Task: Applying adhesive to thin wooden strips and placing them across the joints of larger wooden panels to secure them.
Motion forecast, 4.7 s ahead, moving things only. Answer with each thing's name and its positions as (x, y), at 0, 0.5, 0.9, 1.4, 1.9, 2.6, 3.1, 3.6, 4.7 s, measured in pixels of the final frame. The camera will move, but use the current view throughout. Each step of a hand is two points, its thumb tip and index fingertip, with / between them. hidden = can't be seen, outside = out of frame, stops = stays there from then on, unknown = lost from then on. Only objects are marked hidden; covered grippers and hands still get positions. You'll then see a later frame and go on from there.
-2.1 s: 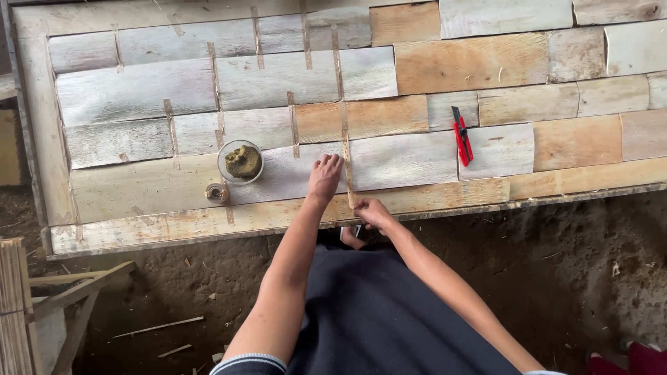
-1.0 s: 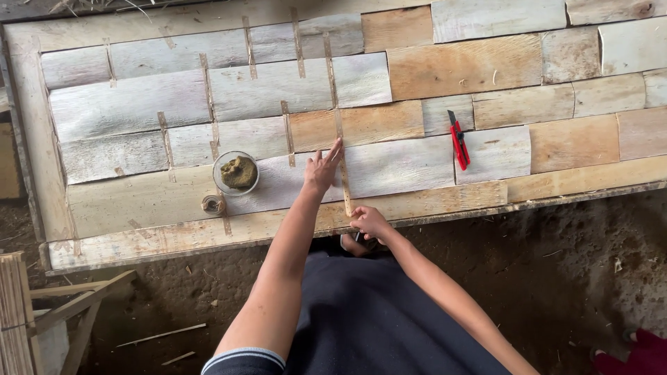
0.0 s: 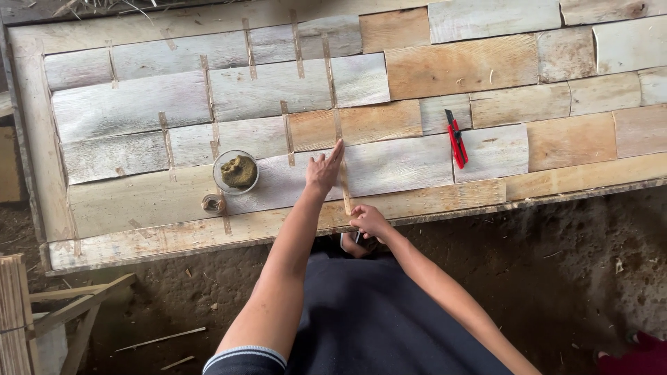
left hand: (323, 174)/(343, 149) (332, 179)/(343, 162) (332, 187)/(345, 171) (329, 198)/(345, 183) (333, 215)/(348, 199) (337, 230)/(349, 213) (339, 235)/(351, 214) stops
right hand: (353, 224)/(352, 215) (351, 224)/(351, 214) (354, 224)/(351, 215) (351, 223)/(350, 214) (349, 222)/(350, 214) (347, 219)/(349, 218) (364, 217)/(352, 204) (360, 219)/(346, 207) (334, 174)/(335, 148)

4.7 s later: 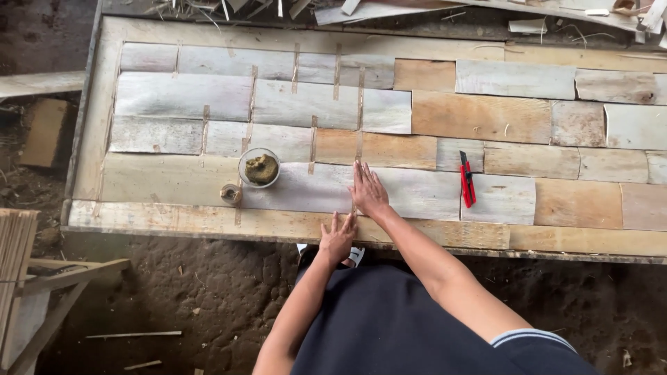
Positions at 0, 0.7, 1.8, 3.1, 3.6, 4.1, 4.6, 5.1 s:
red utility knife: (467, 180) (465, 180) (440, 181) (377, 207) (392, 206) (435, 189) (482, 198) (489, 199)
clear bowl with sponge: (260, 168) (260, 168) (260, 168) (260, 168) (265, 172) (322, 165) (360, 177) (364, 175)
roll of brown paper tape: (231, 194) (231, 194) (231, 194) (220, 179) (235, 174) (294, 166) (337, 173) (350, 156)
left hand: (345, 244)/(359, 228) (347, 252)/(360, 230) (262, 237)/(261, 229) (219, 172)/(226, 172) (249, 176)/(238, 166) (306, 170)/(297, 157) (348, 179)/(341, 167) (362, 152)/(354, 148)
right hand: (348, 187)/(354, 164) (453, 179)/(460, 168) (421, 189)/(435, 188) (362, 215)/(372, 213) (375, 213)/(386, 212) (419, 196)/(429, 197) (469, 206)/(475, 211) (479, 179)/(480, 180)

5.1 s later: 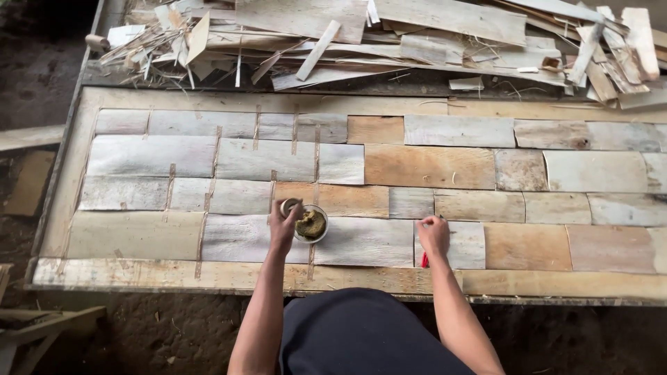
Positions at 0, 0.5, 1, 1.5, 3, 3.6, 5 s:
roll of brown paper tape: (291, 208) (319, 201) (304, 188) (285, 186) (277, 199) (281, 200) (284, 197)
left hand: (300, 205)/(294, 201) (325, 209)/(314, 192) (299, 193)/(292, 181) (281, 185)/(280, 173) (286, 214)/(291, 189) (289, 213)/(292, 189) (292, 219)/(287, 177)
right hand: (420, 224)/(423, 225) (327, 211)/(330, 188) (309, 203)/(316, 191) (293, 200)/(302, 170) (292, 199)/(293, 193) (294, 197)/(295, 192) (300, 193)/(304, 190)

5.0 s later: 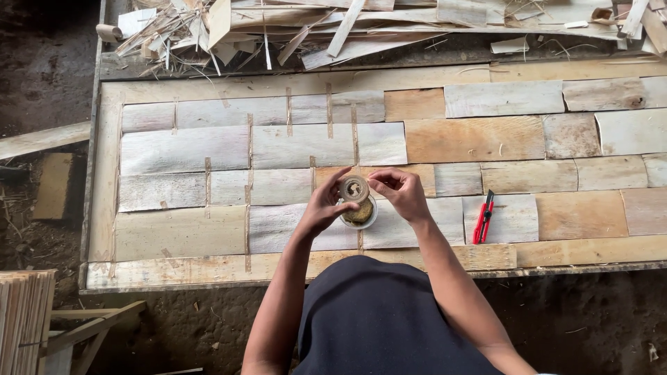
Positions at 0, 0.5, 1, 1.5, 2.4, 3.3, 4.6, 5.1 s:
roll of brown paper tape: (353, 190) (345, 192) (335, 191) (341, 194) (342, 197) (345, 196) stops
left hand: (361, 211)/(349, 167) (353, 200)/(348, 183) (348, 196)/(344, 182) (356, 201)/(356, 188) (356, 205)/(349, 189) (357, 197)/(356, 188) stops
right hand: (368, 184)/(371, 179) (375, 183)/(380, 174) (402, 169)/(410, 163) (352, 194)/(352, 188) (370, 192)/(370, 181) (363, 201)/(360, 197) (358, 205)/(358, 200) (358, 204)/(359, 199)

